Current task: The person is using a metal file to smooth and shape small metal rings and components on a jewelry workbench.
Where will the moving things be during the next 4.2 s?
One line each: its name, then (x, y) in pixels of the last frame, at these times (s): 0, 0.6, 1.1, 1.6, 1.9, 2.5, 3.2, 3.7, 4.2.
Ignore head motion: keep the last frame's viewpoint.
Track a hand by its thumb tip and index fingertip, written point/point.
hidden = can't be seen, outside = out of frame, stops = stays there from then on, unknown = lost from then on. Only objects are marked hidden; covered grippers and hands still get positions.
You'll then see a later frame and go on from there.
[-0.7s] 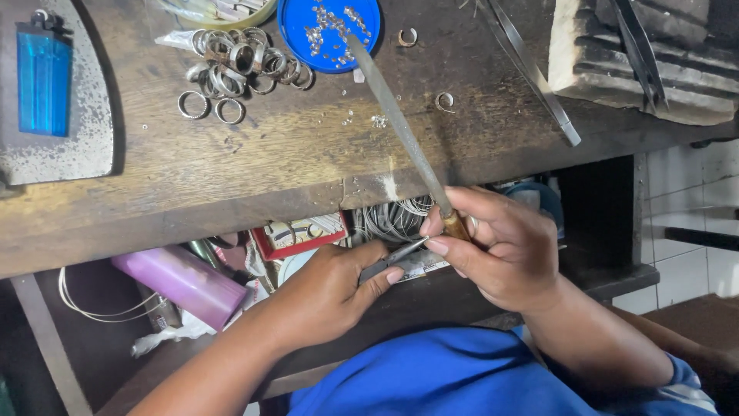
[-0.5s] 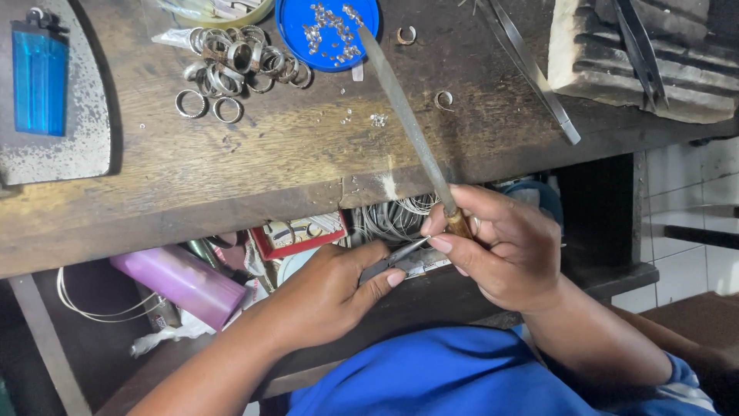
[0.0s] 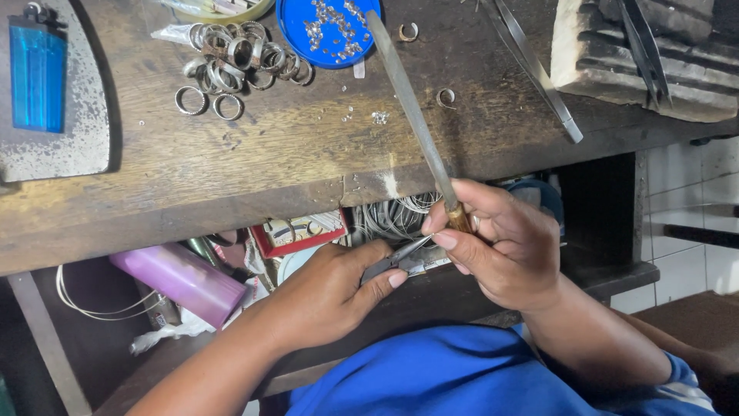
metal file with wooden handle: (428, 146) (443, 198) (435, 231) (426, 222) (450, 250) (391, 164) (398, 156) (417, 150) (454, 251)
needle-nose pliers: (387, 262) (366, 234) (368, 235) (366, 235) (368, 236) (374, 260) (379, 265) (364, 241) (366, 235)
left hand: (400, 278)/(387, 277) (375, 244)/(356, 254) (375, 242)/(356, 254) (375, 243)/(355, 256) (375, 244)/(357, 256) (381, 273)/(368, 269) (387, 280)/(377, 272) (373, 253)/(358, 262) (374, 243)/(353, 255)
right hand: (438, 235)/(450, 186) (476, 246)/(463, 207) (465, 261)/(443, 229) (455, 254)/(435, 224) (474, 277)/(455, 247) (430, 244)/(428, 186) (424, 248)/(434, 192) (444, 232)/(445, 182) (479, 274)/(457, 245)

